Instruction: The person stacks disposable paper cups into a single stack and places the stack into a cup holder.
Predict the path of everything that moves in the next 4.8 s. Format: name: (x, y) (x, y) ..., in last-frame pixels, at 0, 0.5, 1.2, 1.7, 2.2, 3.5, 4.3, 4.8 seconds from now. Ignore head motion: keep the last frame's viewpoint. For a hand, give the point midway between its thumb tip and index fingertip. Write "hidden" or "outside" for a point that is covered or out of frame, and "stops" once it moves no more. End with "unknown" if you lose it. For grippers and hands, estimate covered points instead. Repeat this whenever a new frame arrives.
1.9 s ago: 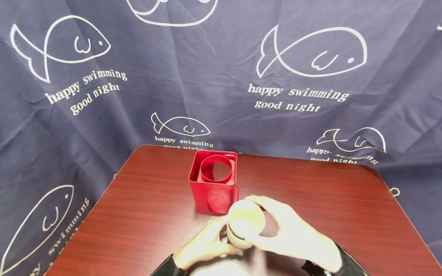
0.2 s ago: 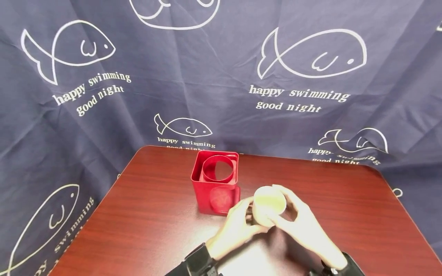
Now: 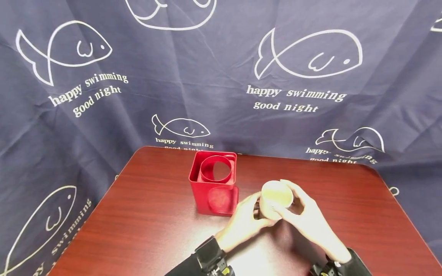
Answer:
left hand: (272, 210) (276, 203) (267, 204) (257, 219) (218, 184) (191, 170) stops
right hand: (277, 196) (283, 192) (286, 191) (288, 192) (280, 206) (244, 236) (248, 249) (257, 249)

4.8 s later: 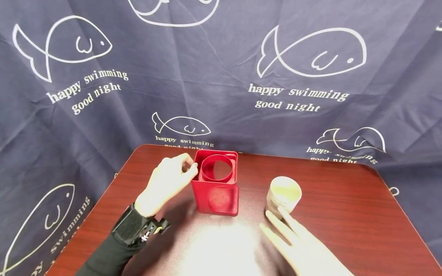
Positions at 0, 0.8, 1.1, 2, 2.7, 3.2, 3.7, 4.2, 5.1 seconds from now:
stack of paper cups: (282, 198) (282, 198) (282, 197) (281, 193) (280, 162) (269, 141) (236, 138) (224, 146) (217, 161)
right hand: (259, 249) (285, 196) unknown

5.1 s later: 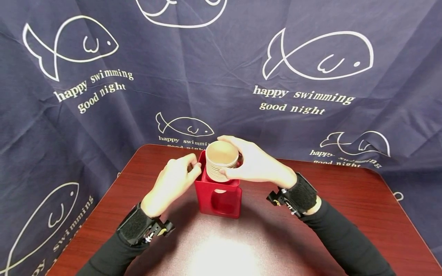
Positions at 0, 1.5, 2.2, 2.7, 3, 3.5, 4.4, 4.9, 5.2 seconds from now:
stack of paper cups: (222, 162) (220, 175) (222, 180) stops
left hand: (194, 169) (194, 169) (194, 169) (194, 169) (195, 169) (196, 170) (201, 185) (199, 187) (197, 187)
right hand: (217, 156) (216, 163) (227, 178) (255, 200) (261, 208) (261, 207) (237, 210) (232, 215) (232, 213)

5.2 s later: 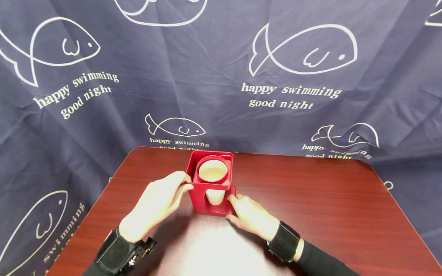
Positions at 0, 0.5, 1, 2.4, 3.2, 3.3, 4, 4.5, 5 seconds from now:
stack of paper cups: (214, 180) (214, 179) (216, 174) (220, 161) (221, 157) (221, 157) (220, 155) stops
red cup holder: (211, 184) (212, 183) (214, 178) (218, 163) (218, 159) (218, 159) (217, 156) stops
left hand: (188, 188) (188, 187) (192, 182) (199, 165) (199, 160) (199, 160) (199, 157) (199, 155) (199, 153)
right hand: (226, 212) (225, 211) (227, 206) (230, 192) (229, 186) (229, 186) (228, 183) stops

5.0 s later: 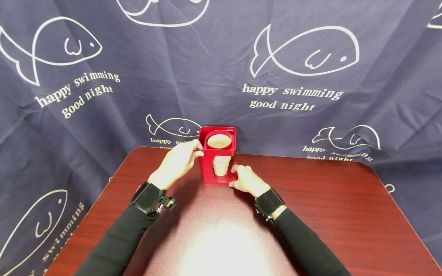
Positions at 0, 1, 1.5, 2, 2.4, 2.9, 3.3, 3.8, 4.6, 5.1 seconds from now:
red cup holder: (218, 154) (218, 152) (218, 151) (218, 150) (218, 149) (217, 148) stops
left hand: (199, 154) (199, 151) (199, 149) (198, 148) (199, 147) (199, 146) (199, 145) stops
right hand: (228, 180) (227, 178) (228, 176) (228, 175) (228, 174) (227, 173) (227, 172) stops

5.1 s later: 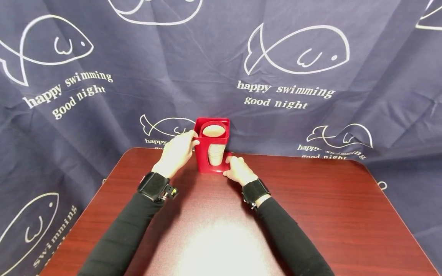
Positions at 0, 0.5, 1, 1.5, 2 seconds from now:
left hand: (194, 141) (194, 141) (194, 140) (195, 142) (195, 150)

